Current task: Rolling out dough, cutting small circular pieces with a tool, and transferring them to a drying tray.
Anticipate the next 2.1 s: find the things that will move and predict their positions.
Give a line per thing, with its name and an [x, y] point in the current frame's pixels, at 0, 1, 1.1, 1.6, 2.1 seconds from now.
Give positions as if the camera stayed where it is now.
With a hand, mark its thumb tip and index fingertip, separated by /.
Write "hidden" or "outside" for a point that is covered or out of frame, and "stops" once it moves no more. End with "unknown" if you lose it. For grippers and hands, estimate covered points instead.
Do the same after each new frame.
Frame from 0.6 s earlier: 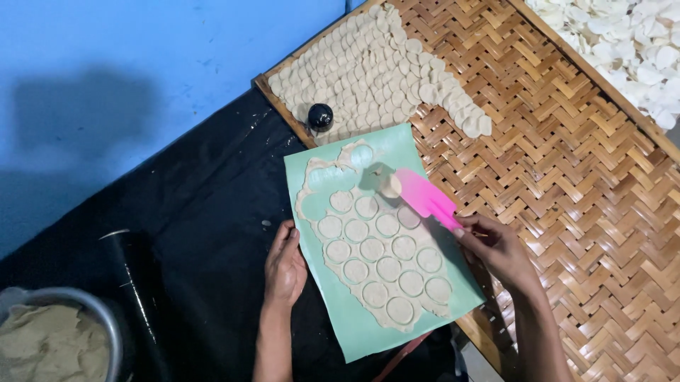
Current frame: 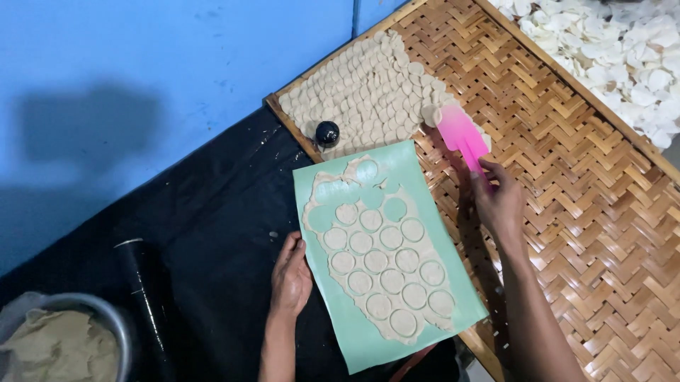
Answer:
pink plastic spatula: [462, 138] [443, 218] [455, 227] [462, 241] [444, 229]
small round dough piece: [412, 230] [412, 230] [412, 230] [412, 230] [407, 215]
left hand: [300, 242]/[309, 233] [315, 255]/[313, 225] stops
right hand: [475, 174]/[483, 162] [469, 253]/[471, 237] [481, 260]/[485, 242] [489, 274]/[494, 259] [476, 269]/[471, 255]

